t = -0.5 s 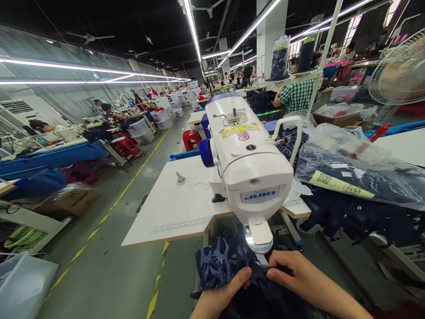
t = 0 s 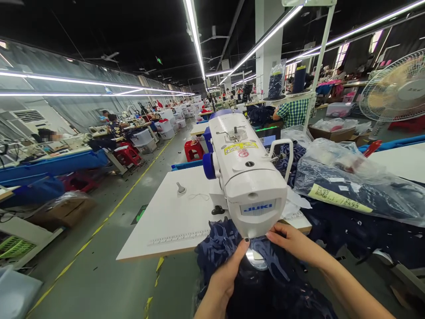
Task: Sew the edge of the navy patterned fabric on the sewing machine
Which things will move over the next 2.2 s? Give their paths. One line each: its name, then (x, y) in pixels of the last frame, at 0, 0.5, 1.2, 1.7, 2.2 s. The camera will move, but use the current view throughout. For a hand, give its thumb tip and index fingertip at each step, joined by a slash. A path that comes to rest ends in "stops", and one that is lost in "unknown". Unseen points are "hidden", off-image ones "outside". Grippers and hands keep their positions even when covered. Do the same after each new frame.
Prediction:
right hand: (268, 227)/(271, 237) (270, 198)/(269, 193) (275, 194)/(273, 197) (266, 228)/(263, 229) (270, 241)/(260, 239)

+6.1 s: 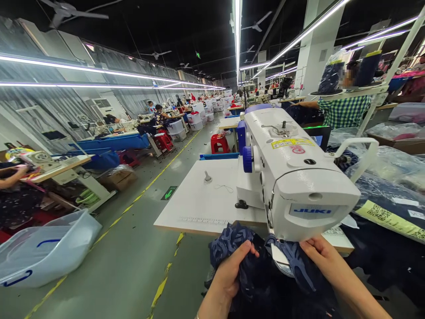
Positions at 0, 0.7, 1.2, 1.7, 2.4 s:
navy patterned fabric: (266, 276) (274, 295) (278, 298) (274, 283) (271, 269)
left hand: (248, 240)/(253, 252) (247, 242)/(242, 257) (272, 274)/(265, 297) (266, 252)/(258, 244) (276, 240)/(280, 244)
right hand: (298, 237)/(291, 230) (347, 311)/(339, 312) (297, 281)/(281, 274) (303, 267)/(318, 286) (302, 203)/(302, 199)

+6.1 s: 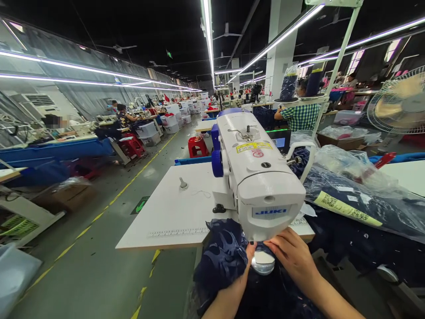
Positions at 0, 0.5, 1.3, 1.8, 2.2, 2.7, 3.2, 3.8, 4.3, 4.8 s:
navy patterned fabric: (252, 279) (252, 278) (254, 278) (255, 277) (254, 277) (253, 278) (254, 277) (254, 277) (251, 276) (241, 288)
left hand: (258, 236)/(257, 230) (240, 234)/(242, 227) (257, 236)/(249, 218) unknown
right hand: (271, 241)/(266, 243) (270, 243)/(265, 243) (262, 237)/(259, 227) (273, 236)/(269, 235) (272, 238)/(271, 236) (274, 239)/(270, 237) (274, 238)/(273, 237) (273, 238)/(274, 238) (272, 237)/(270, 237) (270, 238)/(263, 229)

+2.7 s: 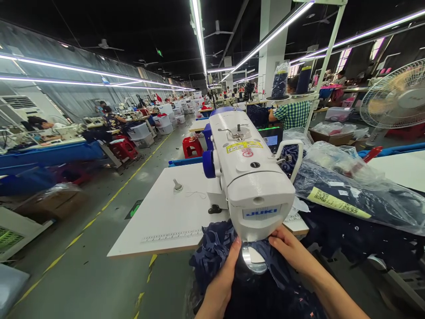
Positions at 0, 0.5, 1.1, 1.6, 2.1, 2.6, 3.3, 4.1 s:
navy patterned fabric: (249, 279) (250, 278) (250, 278) (247, 277) (237, 289) (237, 296) (252, 305) (251, 310)
left hand: (237, 236)/(237, 230) (238, 236)/(227, 224) (236, 235)/(231, 227) (237, 240)/(236, 234) (218, 252)/(232, 245) (220, 271)/(231, 254) (237, 278)/(247, 281) outside
right hand: (269, 238)/(265, 236) (269, 237)/(268, 236) (268, 237)/(269, 237) (267, 236)/(265, 236) (265, 237)/(258, 228) (267, 239)/(262, 232) (305, 292)/(301, 285) (267, 314)/(257, 299)

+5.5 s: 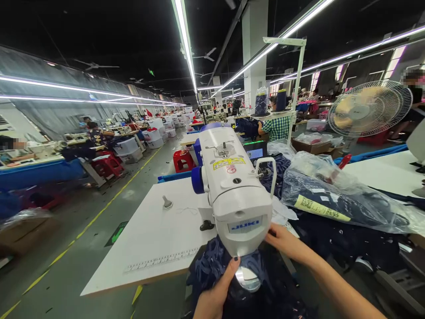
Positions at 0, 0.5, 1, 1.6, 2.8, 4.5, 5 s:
right hand: (260, 230)/(260, 237) (261, 212)/(261, 208) (266, 210)/(261, 207) (264, 223)/(262, 226) (259, 257)/(249, 256) (259, 247)/(257, 247) (261, 249)/(262, 248)

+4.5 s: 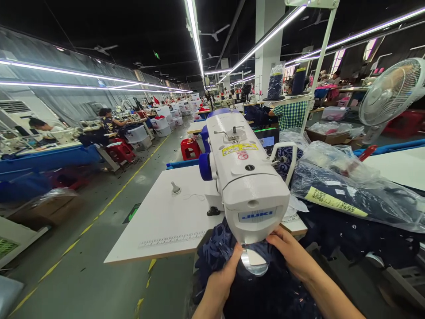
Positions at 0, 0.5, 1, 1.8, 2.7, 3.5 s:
navy patterned fabric: (251, 279) (250, 282) (250, 281) (244, 281) (235, 297) (250, 307)
left hand: (238, 244)/(230, 230) (237, 239)/(227, 228) (239, 243)/(231, 228) (237, 241)/(234, 235) (218, 258)/(227, 251) (222, 265)/(222, 267)
right hand: (266, 236)/(264, 235) (267, 238)/(268, 237) (268, 237)/(268, 237) (266, 237)/(263, 236) (263, 240)/(259, 229) (330, 304)/(319, 303)

